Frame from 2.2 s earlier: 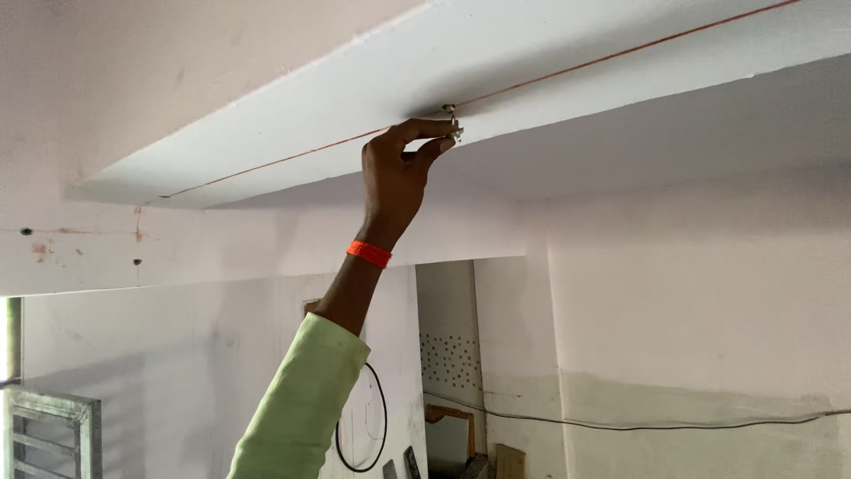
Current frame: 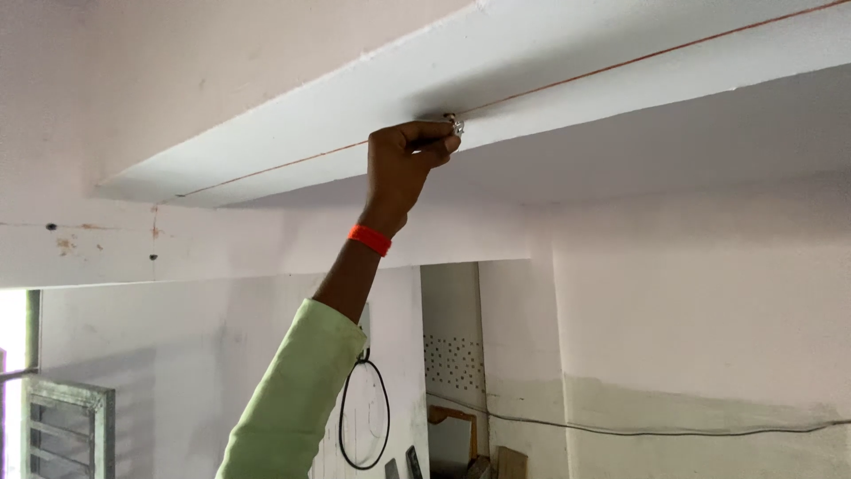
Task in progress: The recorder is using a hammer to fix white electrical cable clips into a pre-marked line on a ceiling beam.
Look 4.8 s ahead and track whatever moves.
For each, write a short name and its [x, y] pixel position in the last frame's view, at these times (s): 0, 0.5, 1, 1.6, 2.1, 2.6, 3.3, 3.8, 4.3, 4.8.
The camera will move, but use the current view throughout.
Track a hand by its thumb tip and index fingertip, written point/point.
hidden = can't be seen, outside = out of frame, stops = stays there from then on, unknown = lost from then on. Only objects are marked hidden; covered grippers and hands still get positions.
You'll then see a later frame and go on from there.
wooden-handled hammer with red end: hidden hidden hidden [542, 255] [515, 194] [523, 174] [516, 186] [522, 181] [519, 181] [523, 203]
small metal cable clip: [456, 126] [465, 126] [460, 121] [457, 109] stops
left hand: [454, 140]/[452, 128] [460, 136]/[459, 123] [455, 130]/[455, 117] [452, 113]/[454, 105] stops

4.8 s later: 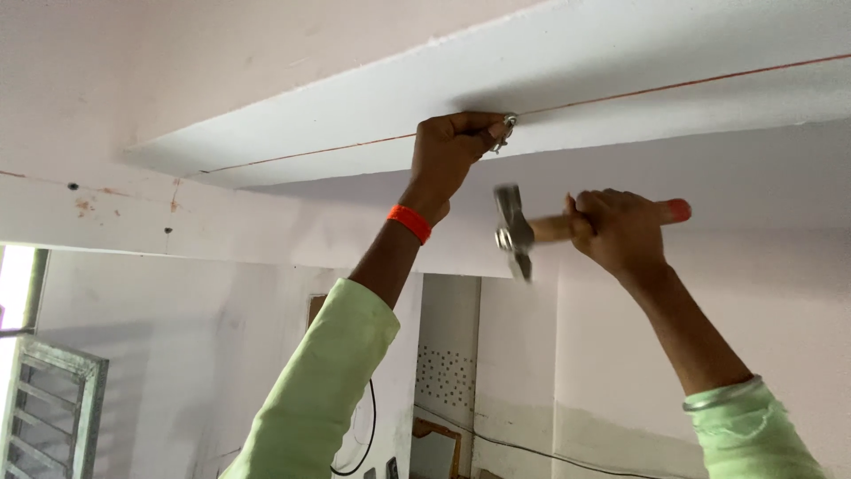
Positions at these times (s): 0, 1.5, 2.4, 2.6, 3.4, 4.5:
wooden-handled hammer with red end: [557, 228] [558, 203] [567, 224] [563, 214] stops

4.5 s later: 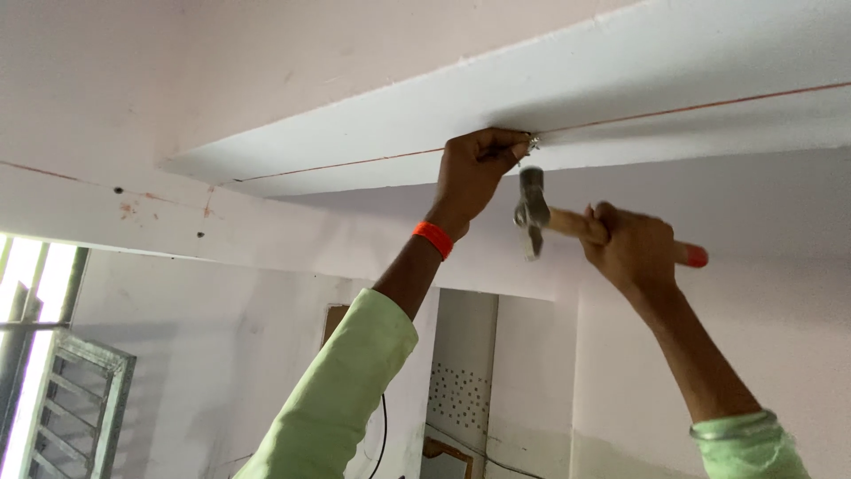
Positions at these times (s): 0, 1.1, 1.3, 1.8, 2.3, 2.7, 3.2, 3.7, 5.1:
wooden-handled hammer with red end: [576, 225] [545, 245] [554, 235] [558, 212] [559, 216] [553, 212] [557, 220] [494, 240] [489, 213]
left hand: [522, 145]/[526, 138] [511, 124]/[502, 145] [515, 125]/[503, 144] [510, 141]/[508, 144] [500, 131]/[485, 143] [515, 119]/[530, 131] [526, 108]/[519, 126] [517, 103]/[524, 113] [501, 118]/[520, 115]
right hand: [580, 213]/[597, 228] [496, 247]/[489, 254] [499, 224]/[510, 193] [497, 196]/[520, 161] [499, 198]/[519, 163] [494, 192]/[515, 157] [501, 194]/[512, 171] [449, 215]/[441, 252] [441, 198]/[439, 234]

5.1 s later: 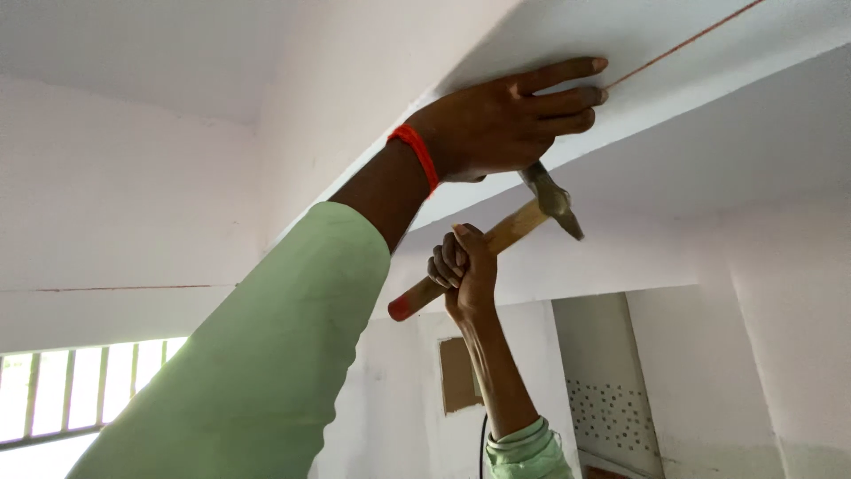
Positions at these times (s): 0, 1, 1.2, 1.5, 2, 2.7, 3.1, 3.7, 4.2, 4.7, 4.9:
wooden-handled hammer with red end: [512, 228] [583, 216] [583, 198] [583, 205] [585, 200] [581, 229] [579, 255] [518, 317] [510, 297] [511, 304] [507, 307]
left hand: [492, 136]/[509, 127] [496, 124]/[504, 128] [493, 130]/[499, 132] [491, 132]/[501, 134] [497, 132]/[507, 134] [486, 146]/[500, 138] [494, 129]/[492, 143] [512, 111]/[561, 134] [505, 123]/[514, 146] [529, 123]/[568, 136] [519, 122]/[542, 137]
right hand: [460, 227]/[468, 261] [596, 192]/[619, 208] [598, 173]/[622, 193] [602, 173]/[627, 194] [602, 186]/[622, 199] [589, 194]/[606, 208] [545, 263]/[554, 280] [507, 323]/[487, 356] [504, 292]/[482, 329] [505, 302]/[480, 338] [500, 304]/[477, 340]

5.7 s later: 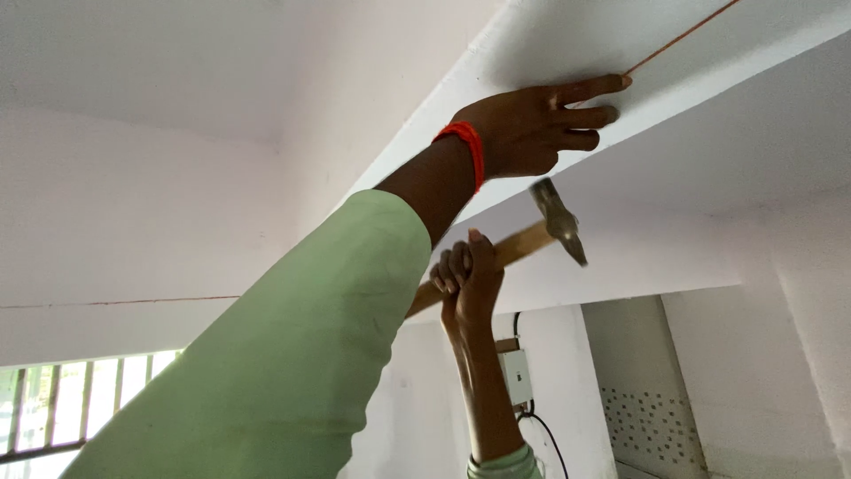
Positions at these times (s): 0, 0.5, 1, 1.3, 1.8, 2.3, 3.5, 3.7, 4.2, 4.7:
wooden-handled hammer with red end: [516, 246] [519, 246] [510, 234] [515, 235] [504, 228] [523, 243] [508, 227] stops
left hand: [509, 120]/[500, 142] [512, 121]/[502, 137] [511, 131]/[503, 141] [525, 136]/[514, 140] [518, 121]/[509, 138] [516, 115]/[509, 133] [521, 129]/[514, 139] [521, 131]/[516, 144] [514, 130]/[509, 143] [514, 131]/[509, 142]

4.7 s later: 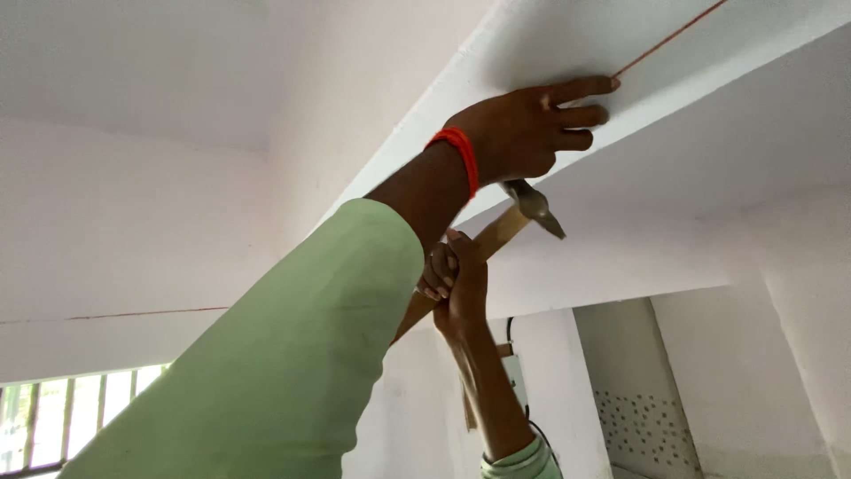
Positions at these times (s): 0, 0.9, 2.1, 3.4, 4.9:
wooden-handled hammer with red end: [495, 236] [607, 433] [581, 235] [597, 243] [610, 232]
left hand: [502, 137]/[498, 148] [492, 151]/[415, 54] [493, 147]/[390, 87] [502, 148]/[390, 79] [502, 142]/[389, 73]
right hand: [455, 234]/[461, 269] [611, 466]/[614, 461] [587, 213]/[611, 221] [599, 206]/[619, 211] [613, 201]/[632, 208]

